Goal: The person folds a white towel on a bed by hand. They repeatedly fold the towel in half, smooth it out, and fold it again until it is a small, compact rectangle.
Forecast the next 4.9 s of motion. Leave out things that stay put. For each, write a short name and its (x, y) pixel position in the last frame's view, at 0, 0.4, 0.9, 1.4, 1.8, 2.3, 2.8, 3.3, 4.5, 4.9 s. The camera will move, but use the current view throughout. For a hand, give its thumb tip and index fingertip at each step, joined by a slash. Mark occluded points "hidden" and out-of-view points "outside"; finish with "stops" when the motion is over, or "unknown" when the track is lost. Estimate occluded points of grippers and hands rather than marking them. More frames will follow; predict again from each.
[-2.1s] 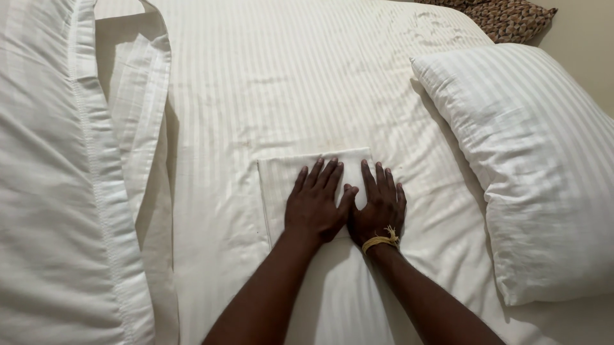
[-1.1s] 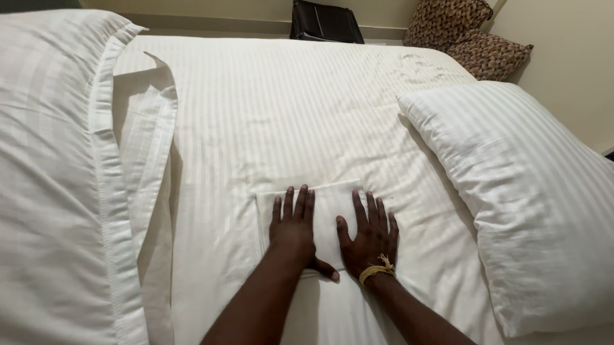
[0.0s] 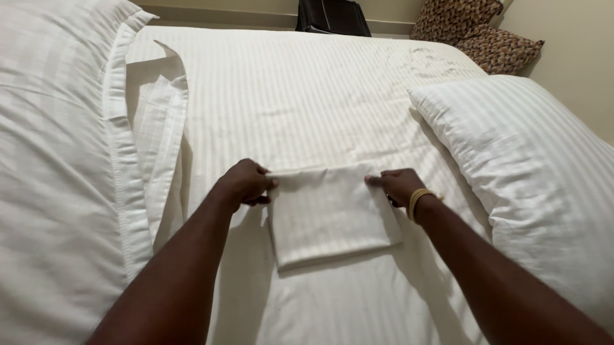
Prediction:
white folded towel: (332, 217) (338, 150) (333, 223) (332, 244) stops
left hand: (277, 182)/(272, 181) (293, 115)/(281, 123) (297, 259)/(287, 232) (292, 286)/(286, 259) (282, 290)/(285, 250) (278, 301)/(285, 252) (288, 294)/(291, 245) (359, 250)/(337, 218) (295, 242)/(255, 213) (326, 243)/(299, 209)
right hand: (368, 178)/(381, 191) (395, 125)/(385, 134) (390, 237)/(386, 222) (391, 272)/(390, 245) (307, 264)/(309, 227) (335, 235)/(358, 199) (339, 248)/(357, 207) (356, 245)/(351, 208) (338, 247)/(353, 207) (340, 247)/(354, 207)

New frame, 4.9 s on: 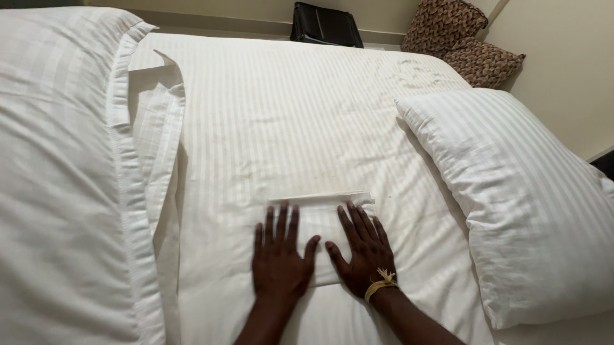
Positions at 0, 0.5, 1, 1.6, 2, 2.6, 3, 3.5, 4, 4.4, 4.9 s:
white folded towel: (321, 240) (321, 240) (321, 240) (327, 239) (327, 240) (344, 237) (343, 235) (308, 242) stops
left hand: (317, 237)/(291, 205) (311, 237)/(282, 202) (309, 237)/(281, 202) (308, 239)/(280, 203) (323, 265)/(288, 205) (335, 288)/(330, 197) (342, 280)/(333, 199) (315, 298)/(278, 220) (301, 288)/(276, 234) (327, 287)/(287, 225) (316, 282)/(299, 239)
right hand: (329, 241)/(343, 203) (319, 238)/(327, 207) (338, 226)/(348, 194) (363, 241)/(373, 204) (357, 244)/(362, 203) (367, 240)/(374, 181) (352, 252)/(355, 184) (307, 275)/(298, 203) (289, 290)/(283, 217) (308, 254)/(296, 215) (309, 246)/(314, 213)

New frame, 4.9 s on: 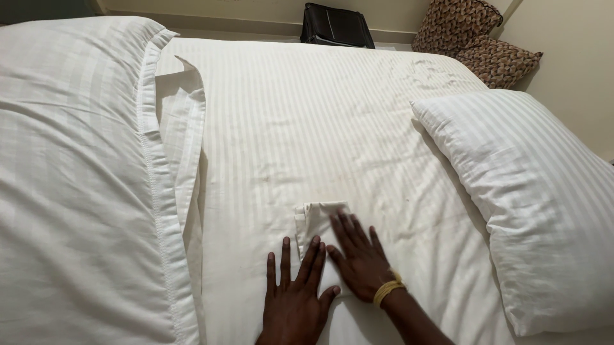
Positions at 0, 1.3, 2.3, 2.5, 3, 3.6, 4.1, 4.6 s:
left hand: (339, 286)/(322, 243) (297, 243)/(243, 223) (323, 273)/(309, 231) (333, 297)/(307, 231) (348, 311)/(303, 230) (340, 305)/(304, 228) (332, 291)/(291, 224) (337, 291)/(291, 224)
right hand: (329, 250)/(333, 216) (348, 224)/(358, 226) (307, 256)/(312, 222) (310, 256)/(314, 219) (332, 238)/(347, 203) (315, 250)/(328, 213) (311, 250)/(325, 208) (337, 296)/(355, 246)

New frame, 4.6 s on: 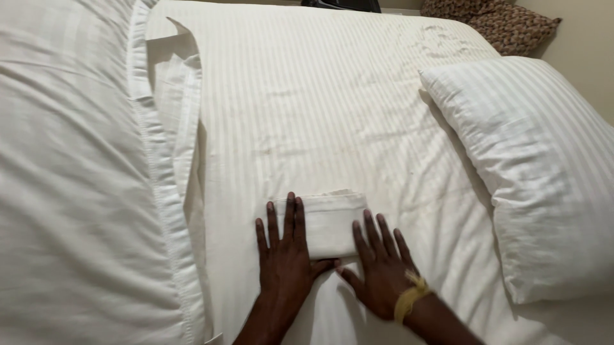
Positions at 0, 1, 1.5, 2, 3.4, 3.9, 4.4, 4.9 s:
white folded towel: (320, 226) (324, 223) (337, 206) (338, 209) (329, 227) stops
left hand: (340, 264)/(294, 197) (300, 256)/(299, 202) (300, 211)/(293, 193) (308, 203)/(284, 177) (337, 251)/(328, 211) (347, 261)/(307, 198) (351, 273)/(329, 214) (336, 252)/(292, 204)
right hand: (339, 269)/(359, 220) (355, 257)/(358, 203) (378, 214)/(375, 205) (384, 199)/(375, 212) (337, 245)/(334, 209) (346, 240)/(360, 205) (338, 245)/(340, 209) (351, 240)/(366, 205)

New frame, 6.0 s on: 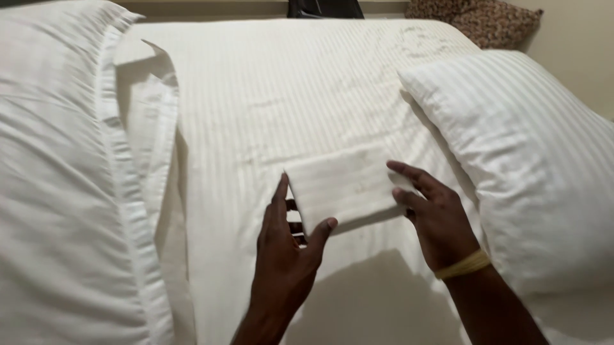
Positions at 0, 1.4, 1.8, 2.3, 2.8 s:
white folded towel: (346, 191) (477, 185) (594, 160) (556, 155) (580, 142)
left hand: (336, 218)/(282, 171) (448, 220)/(424, 174) (523, 195)/(539, 160) (504, 184)/(498, 153) (533, 171)/(528, 141)
right hand: (393, 194)/(388, 169) (514, 186)/(514, 159) outside (564, 194)/(592, 163) (561, 182)/(588, 152)

